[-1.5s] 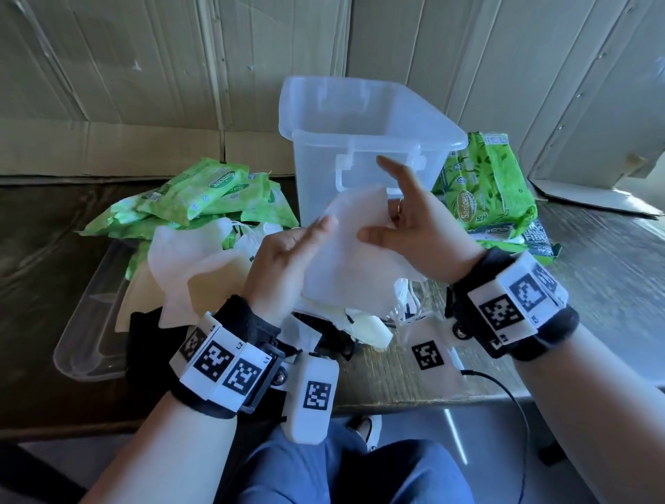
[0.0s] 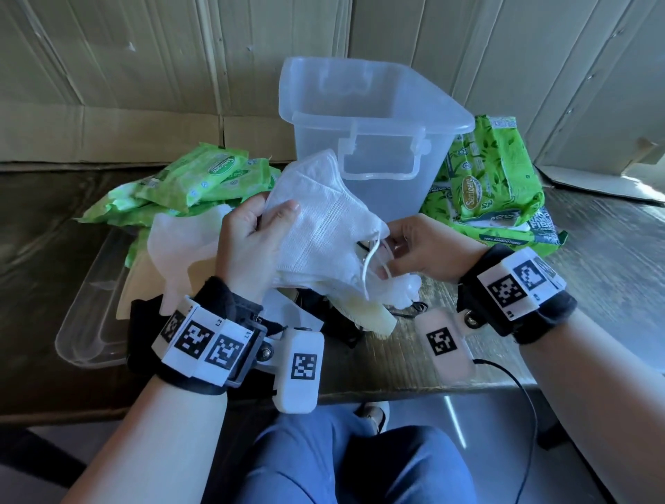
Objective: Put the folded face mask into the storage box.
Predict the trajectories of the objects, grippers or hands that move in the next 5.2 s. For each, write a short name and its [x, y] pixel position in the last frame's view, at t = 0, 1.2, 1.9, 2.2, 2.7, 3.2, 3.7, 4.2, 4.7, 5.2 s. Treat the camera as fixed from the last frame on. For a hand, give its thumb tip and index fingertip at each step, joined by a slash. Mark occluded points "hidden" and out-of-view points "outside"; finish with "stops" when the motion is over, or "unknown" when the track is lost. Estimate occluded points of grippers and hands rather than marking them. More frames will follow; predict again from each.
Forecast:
stack of white folded face masks: [322, 229] [339, 249] [341, 247] [345, 249] [351, 257] [334, 224] [335, 238] [356, 244] [346, 237] [358, 245]
left hand: [297, 199]/[300, 217] [334, 206]/[335, 228] [324, 191]/[341, 220] [345, 221]/[348, 214] [347, 230]/[358, 224] [307, 210]/[319, 200] [310, 189]/[338, 207] [333, 227]/[348, 209] [326, 219]/[341, 198] [350, 235]/[355, 226]
right hand: [366, 279]/[362, 264] [365, 217]/[376, 208] [368, 227]/[357, 207] [387, 227]/[379, 214] [389, 227]/[399, 222] [429, 185]/[403, 176] [433, 154]/[466, 160] [389, 197]/[390, 170] [365, 206]/[366, 180] [359, 203]/[394, 158]

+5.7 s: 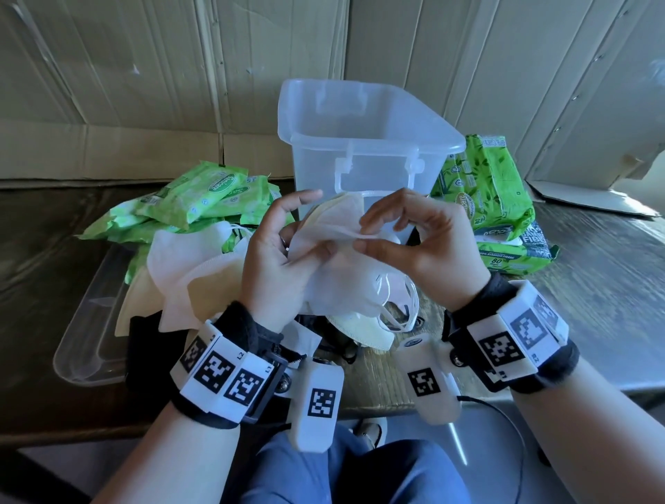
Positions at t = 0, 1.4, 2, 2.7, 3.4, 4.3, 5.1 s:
stack of white folded face masks: [343, 260] [358, 286] [360, 279] [366, 259] [378, 244] [282, 241] [252, 247]
pink folded face mask: [394, 292] [394, 292] [394, 292] [394, 292] [394, 292] [394, 292] [355, 236]
left hand: [341, 244]/[325, 197] [353, 270]/[358, 222] [350, 259]/[355, 238] [340, 221]/[319, 185] [357, 267]/[362, 229] [269, 241]/[270, 217] [238, 245]/[240, 219]
right hand: [351, 240]/[367, 226] [357, 265]/[357, 220] [365, 236]/[376, 230] [369, 242]/[375, 236] [396, 258]/[408, 210] [349, 295]/[360, 256] [379, 241]/[392, 235]

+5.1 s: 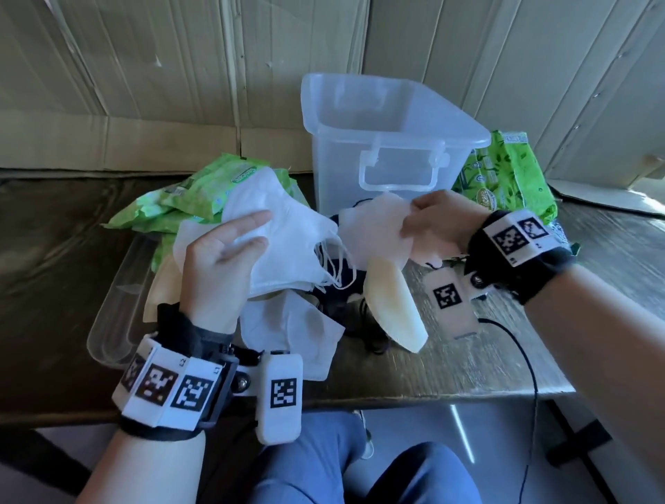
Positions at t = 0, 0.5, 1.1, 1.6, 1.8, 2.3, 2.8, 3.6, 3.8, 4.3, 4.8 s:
stack of white folded face masks: [281, 237] [351, 207] [357, 234] [358, 231] [356, 232] [355, 214] [363, 233] [340, 243] [331, 241] [363, 240] [358, 248]
pink folded face mask: [379, 229] [395, 219] [394, 222] [432, 190] [416, 188] [394, 247] [398, 250] [355, 231] [344, 228] [372, 236] [364, 255]
thin white folded face mask: hidden hidden hidden hidden hidden hidden hidden [415, 197] [446, 171] [437, 261] [401, 252]
left hand: [266, 235]/[271, 209] [395, 229]/[384, 214] [354, 230]/[357, 224] [347, 231]/[360, 216] [343, 230]/[361, 217] [366, 243]/[365, 221] [396, 242]/[388, 239] [339, 227]/[345, 227] [327, 223]/[327, 215] [381, 246]/[377, 218] [362, 239]/[368, 232]
right hand: [400, 235]/[416, 228] [381, 229]/[386, 213] [422, 239]/[408, 229] [425, 217]/[464, 197] [415, 218]/[441, 186] [407, 233]/[402, 217] [392, 221]/[400, 165] [435, 197]/[448, 194] [481, 166]/[492, 165] [397, 246]/[404, 237] [413, 245]/[415, 236]

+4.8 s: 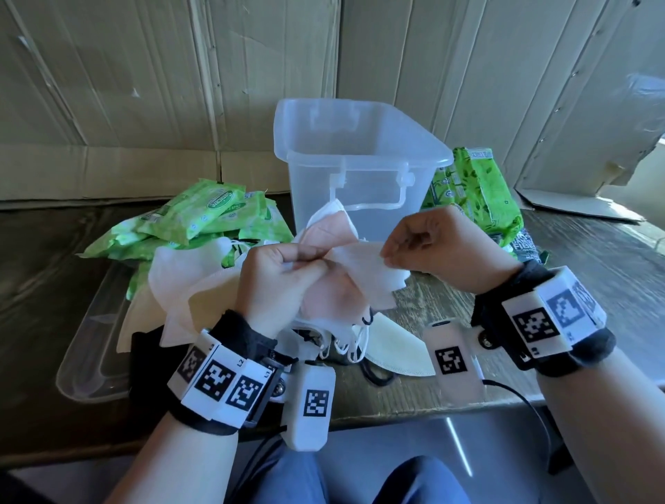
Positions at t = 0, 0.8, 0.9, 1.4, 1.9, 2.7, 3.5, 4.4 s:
stack of white folded face masks: [327, 268] [327, 280] [328, 279] [338, 264] [335, 261] [352, 278] [349, 277] [336, 277]
pink folded face mask: [332, 275] [334, 284] [334, 281] [342, 284] [351, 287] hidden hidden hidden
thin white folded face mask: [369, 270] [366, 241] [374, 223] [344, 267] [337, 256] [363, 275] [359, 274] [339, 280]
left hand: [332, 260]/[335, 253] [328, 257]/[332, 261] [332, 256]/[334, 257] [346, 267]/[348, 261] [336, 267]/[322, 209] [349, 267]/[348, 257] [356, 275]/[324, 230] [333, 266]/[339, 222]
right hand: [381, 263]/[381, 255] [380, 219]/[364, 215] [387, 211]/[386, 207] [353, 251]/[357, 213] [346, 253]/[357, 244] [365, 253]/[353, 191] [354, 261]/[363, 246] [330, 256]/[345, 247]

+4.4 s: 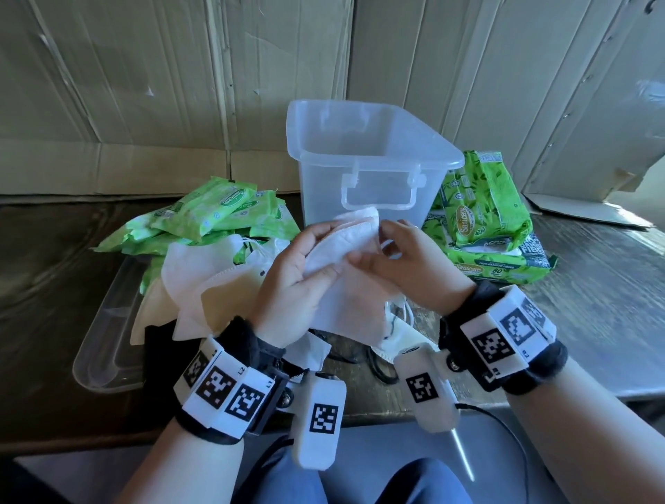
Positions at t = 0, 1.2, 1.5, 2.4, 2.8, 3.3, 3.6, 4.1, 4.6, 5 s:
stack of white folded face masks: [348, 275] [301, 255] [272, 250] [233, 257] [257, 251] [330, 220] [323, 217] [319, 222] [337, 222] [315, 222]
beige folded face mask: [401, 340] [401, 340] [401, 353] [332, 300] [378, 253] [387, 294] [402, 254] [421, 217] [381, 295] [397, 228]
black folded face masks: hidden [340, 300] [340, 300] [324, 310] [353, 237] [330, 273] [337, 274] [345, 276] [328, 289] [341, 278]
left hand: [346, 264]/[353, 220] [297, 254]/[302, 227] [268, 246]/[267, 223] [223, 248]/[217, 225] [243, 236]/[245, 217] [347, 260]/[354, 246] [335, 263]/[311, 197] [327, 260]/[335, 243] [352, 278]/[354, 254] [300, 219]/[332, 238]
right hand: [342, 254]/[356, 246] [386, 332]/[373, 308] [380, 334]/[373, 311] [315, 294]/[316, 278] [378, 232]/[403, 222] [355, 256]/[373, 251] [393, 213]/[400, 213] [429, 163]/[427, 184] [350, 259]/[370, 236] [386, 201]/[406, 196]

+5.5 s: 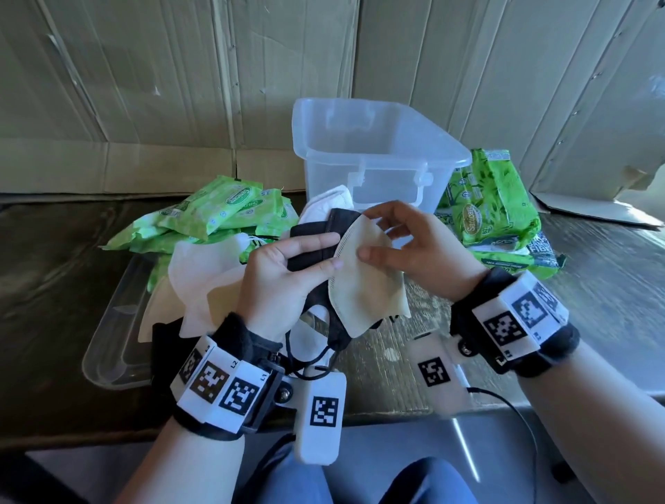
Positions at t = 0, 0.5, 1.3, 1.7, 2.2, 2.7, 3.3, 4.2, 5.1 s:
stack of white folded face masks: [327, 206] [338, 220] [344, 230] [347, 224] [327, 222] [327, 220] [341, 219] [331, 233] [322, 238]
beige folded face mask: [367, 279] [386, 287] [374, 296] [378, 291] [418, 231] hidden hidden hidden hidden
black folded face masks: [322, 265] [328, 284] [325, 284] [327, 278] [337, 271] [337, 274] [350, 282] [339, 293] [372, 274]
left hand: [342, 264]/[340, 236] [363, 272]/[356, 250] [352, 278]/[337, 238] [338, 258]/[337, 228] [312, 253]/[328, 228] [338, 255]/[342, 242] [353, 265]/[350, 241] [333, 285]/[328, 235] [344, 278]/[336, 240]
right hand: [356, 253]/[362, 223] [366, 256]/[369, 219] [361, 270]/[374, 250] [366, 262]/[365, 243] [434, 214]/[455, 218] [350, 240]/[338, 220] [351, 250]/[361, 226] [344, 274]/[355, 264] [372, 252]/[393, 217]

